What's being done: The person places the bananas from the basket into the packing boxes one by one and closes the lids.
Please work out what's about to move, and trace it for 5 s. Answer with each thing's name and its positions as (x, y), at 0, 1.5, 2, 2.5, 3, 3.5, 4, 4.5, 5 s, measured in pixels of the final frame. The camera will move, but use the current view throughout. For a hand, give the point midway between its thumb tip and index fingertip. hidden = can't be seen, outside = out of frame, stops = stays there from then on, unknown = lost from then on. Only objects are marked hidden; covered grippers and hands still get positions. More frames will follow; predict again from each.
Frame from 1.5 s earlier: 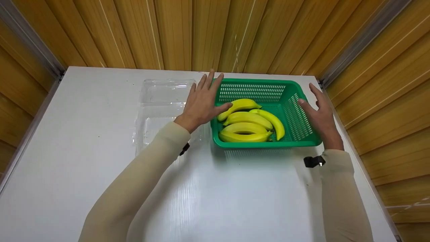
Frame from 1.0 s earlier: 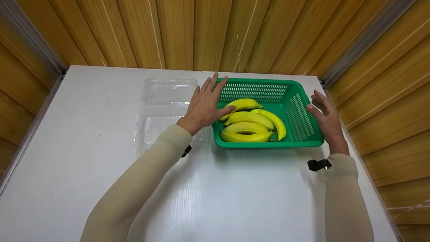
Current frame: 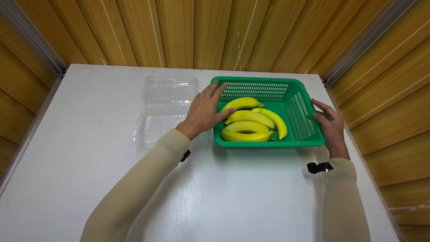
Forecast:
yellow banana: (247, 137) (247, 137) (247, 137) (247, 137) (249, 137) (250, 137) (250, 137) (249, 137) (255, 130)

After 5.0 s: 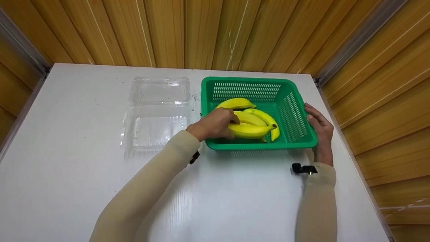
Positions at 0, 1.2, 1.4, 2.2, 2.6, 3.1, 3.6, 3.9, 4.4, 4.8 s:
yellow banana: (247, 132) (226, 120) (221, 121) (203, 123) (195, 124) (170, 120) (159, 127) (162, 131) (163, 136) (165, 137)
left hand: (241, 132) (219, 124) (213, 125) (197, 129) (189, 129) (165, 124) (153, 129) (155, 131) (156, 135) (157, 139)

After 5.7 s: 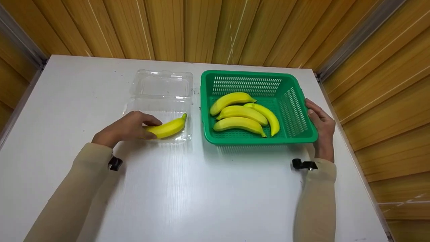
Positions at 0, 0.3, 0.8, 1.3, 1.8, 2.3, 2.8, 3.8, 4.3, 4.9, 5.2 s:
left hand: (162, 134) (161, 135) (162, 137) (166, 136) (173, 130) (170, 121) (189, 105) (234, 113) (242, 120) (242, 124) (239, 125)

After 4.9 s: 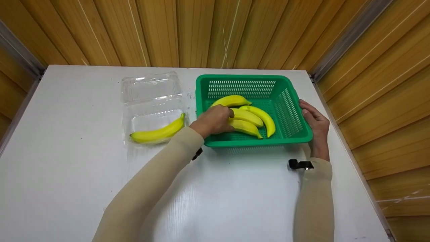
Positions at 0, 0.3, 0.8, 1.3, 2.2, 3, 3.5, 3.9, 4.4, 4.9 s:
yellow banana: (239, 126) (239, 126) (243, 130) (255, 116) (238, 108) (178, 107) (160, 112) (157, 116) (158, 122) (159, 121)
left hand: (238, 126) (235, 127) (236, 133) (247, 119) (228, 107) (169, 105) (148, 109) (148, 116) (150, 118) (151, 119)

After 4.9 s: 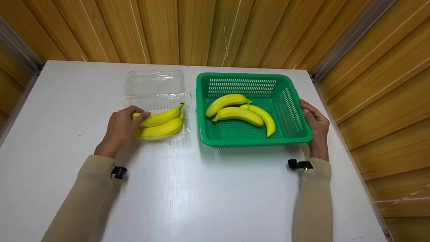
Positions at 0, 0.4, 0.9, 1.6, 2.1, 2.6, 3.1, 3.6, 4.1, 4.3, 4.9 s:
left hand: (150, 116) (149, 118) (150, 118) (153, 121) (154, 121) (154, 121) (153, 121) (156, 121) (157, 116) (159, 110) (178, 99)

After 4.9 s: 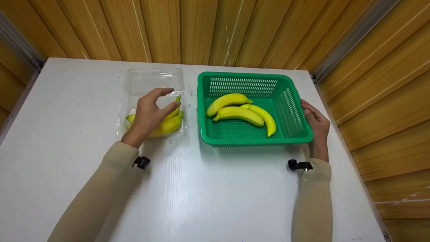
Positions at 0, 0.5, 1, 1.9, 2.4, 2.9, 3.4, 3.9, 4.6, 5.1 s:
yellow banana: (239, 113) (239, 113) (239, 113) (239, 113) (239, 113) (243, 114) (242, 116) (242, 117) (243, 122) (256, 107)
left hand: (179, 98) (196, 95) (212, 96) (240, 101) (248, 104) (244, 110) (240, 117) (238, 120) (240, 124) (251, 112)

